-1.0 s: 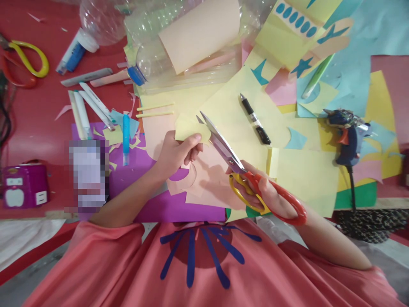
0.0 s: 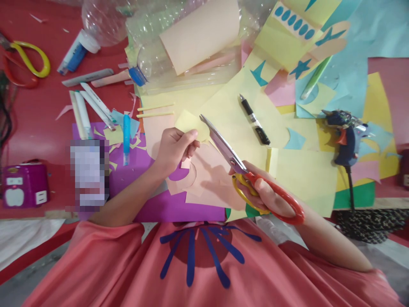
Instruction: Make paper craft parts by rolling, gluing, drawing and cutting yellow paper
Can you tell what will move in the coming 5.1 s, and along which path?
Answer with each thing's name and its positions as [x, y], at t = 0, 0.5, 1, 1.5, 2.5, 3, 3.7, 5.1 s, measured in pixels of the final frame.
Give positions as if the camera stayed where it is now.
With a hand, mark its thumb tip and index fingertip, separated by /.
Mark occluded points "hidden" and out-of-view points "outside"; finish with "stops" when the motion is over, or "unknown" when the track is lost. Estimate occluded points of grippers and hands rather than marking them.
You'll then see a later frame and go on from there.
scissors with red and yellow handles: [248, 177] [291, 127] [287, 126] stops
rounded yellow paper cutout: [192, 126] [186, 125] [193, 128] [205, 132] [213, 133] [208, 130] [180, 108] [199, 124]
left hand: [201, 130]/[196, 151] [186, 112]/[179, 128] [201, 124]/[189, 136] [211, 139]/[194, 148] [205, 140]/[209, 135] [203, 139]/[210, 136] [184, 122]/[179, 102] [200, 137]/[202, 116]
right hand: [253, 181]/[229, 179] [287, 138]/[291, 120] [266, 131]/[260, 130] [210, 134]/[210, 124] [219, 130]/[218, 131] [221, 125]/[213, 127] [193, 153]/[190, 143] [339, 142]/[350, 151]

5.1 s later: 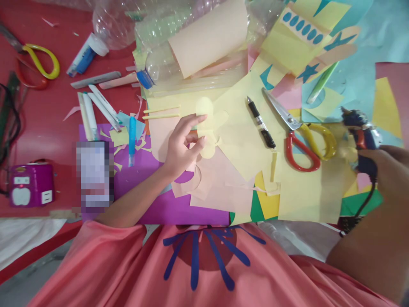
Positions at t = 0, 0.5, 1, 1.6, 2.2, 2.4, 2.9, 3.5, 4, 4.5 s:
blue hot glue gun: [364, 138] [334, 120] [257, 140] [251, 142] [254, 141] [256, 140] [258, 139] [272, 134] [325, 130] [362, 127]
left hand: [206, 139]/[208, 119] [210, 141]/[210, 119] [211, 144]/[211, 117] [212, 148]/[214, 118] [211, 147]/[211, 115] [210, 146]/[208, 114] [209, 145]/[207, 111] [207, 144]/[204, 111] [207, 143]/[207, 112] [205, 140]/[206, 111]
right hand: [347, 147]/[359, 157] [316, 134]/[315, 136] [240, 155]/[240, 156] [236, 157]/[242, 160] [239, 156]/[246, 162] [241, 156]/[248, 161] [242, 154]/[248, 158] [251, 148]/[251, 151] unknown

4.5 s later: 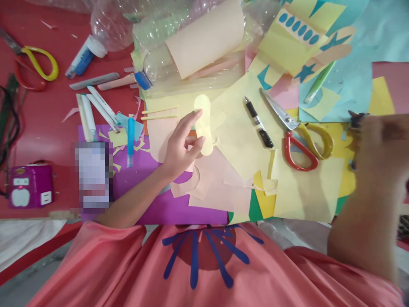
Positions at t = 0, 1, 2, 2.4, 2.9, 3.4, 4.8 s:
blue hot glue gun: [358, 126] [365, 137] stops
rounded yellow paper cutout: [203, 125] [204, 124] [205, 124] [202, 115] [203, 115] [205, 115] [207, 118]
rounded yellow paper cutout: [219, 117] [219, 117] [224, 128] [212, 135] stops
right hand: [361, 121]/[364, 133] [218, 122]/[211, 119] [232, 130]/[232, 130] [223, 147]/[214, 140] [229, 143]/[217, 143] [229, 143]/[219, 140] [228, 141]/[219, 139]

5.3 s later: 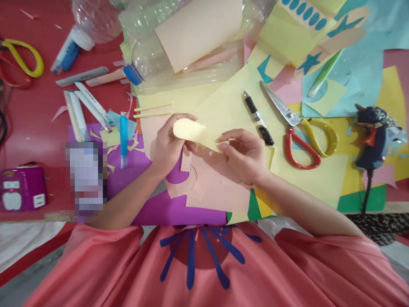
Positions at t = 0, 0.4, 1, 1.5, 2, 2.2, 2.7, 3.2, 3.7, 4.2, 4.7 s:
rounded yellow paper cutout: [199, 134] [211, 133] [213, 141] [213, 143] [208, 152] [209, 151] [209, 150] [210, 150] [209, 149] [208, 151] [211, 148]
rounded yellow paper cutout: [211, 142] [215, 138] [216, 147] [216, 147] [208, 157] [210, 155] [210, 153] [210, 153] [210, 153] [208, 154] [210, 151]
left hand: [196, 127]/[196, 122] [207, 135]/[204, 134] [208, 138]/[203, 136] [207, 138]/[197, 138] [213, 146]/[209, 143] [214, 149]/[209, 144] [213, 148]/[209, 150] [217, 148]/[208, 149] [217, 149]/[210, 149] [214, 146]/[209, 149] [208, 143]/[205, 149]
right hand: [217, 145]/[217, 143] [226, 143]/[220, 145] [226, 145]/[217, 148] [225, 147]/[220, 150] [211, 147]/[212, 148] [212, 147]/[214, 150] [212, 147]/[212, 151] [214, 145]/[215, 150] [214, 144]/[215, 149] [217, 144]/[217, 149] [219, 142]/[220, 147]

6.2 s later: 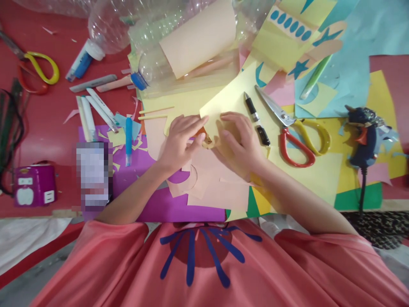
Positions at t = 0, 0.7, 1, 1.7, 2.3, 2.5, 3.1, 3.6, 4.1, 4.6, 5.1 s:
large yellow paper sheet: [235, 109] [205, 125] [220, 146] [218, 143] [220, 143] [220, 152] [222, 156] stops
left hand: [205, 135]/[213, 120] [169, 109]/[169, 99] [188, 125]/[193, 121] [220, 181]/[230, 158] [224, 181]/[233, 158] [222, 178]/[231, 154] [221, 165]/[218, 139] stops
right hand: [224, 132]/[218, 124] [250, 106]/[248, 95] [241, 116]/[240, 97] [232, 130]/[225, 105] [230, 126]/[221, 109] [231, 130]/[221, 122] [231, 145]/[216, 139] [227, 147]/[215, 142] [223, 162]/[218, 142] [222, 165]/[220, 142] [221, 166]/[220, 143]

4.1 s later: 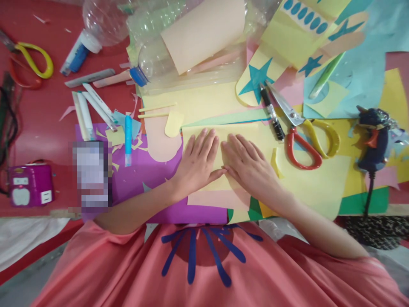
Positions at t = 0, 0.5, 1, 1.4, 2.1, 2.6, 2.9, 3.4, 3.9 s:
left hand: [225, 170]/[218, 138] [225, 169]/[217, 138] [225, 168]/[218, 138] [219, 163]/[218, 139] [214, 155]/[216, 141] [207, 159]/[215, 139] [205, 161]/[213, 142] [204, 152]/[203, 130] [203, 146]/[201, 129]
right hand: [225, 163]/[220, 143] [224, 166]/[222, 143] [223, 167]/[223, 143] [231, 155]/[224, 139] [228, 144]/[216, 127] [256, 142]/[242, 125] [262, 142]/[253, 123] [245, 144]/[253, 126] [238, 143]/[238, 123]

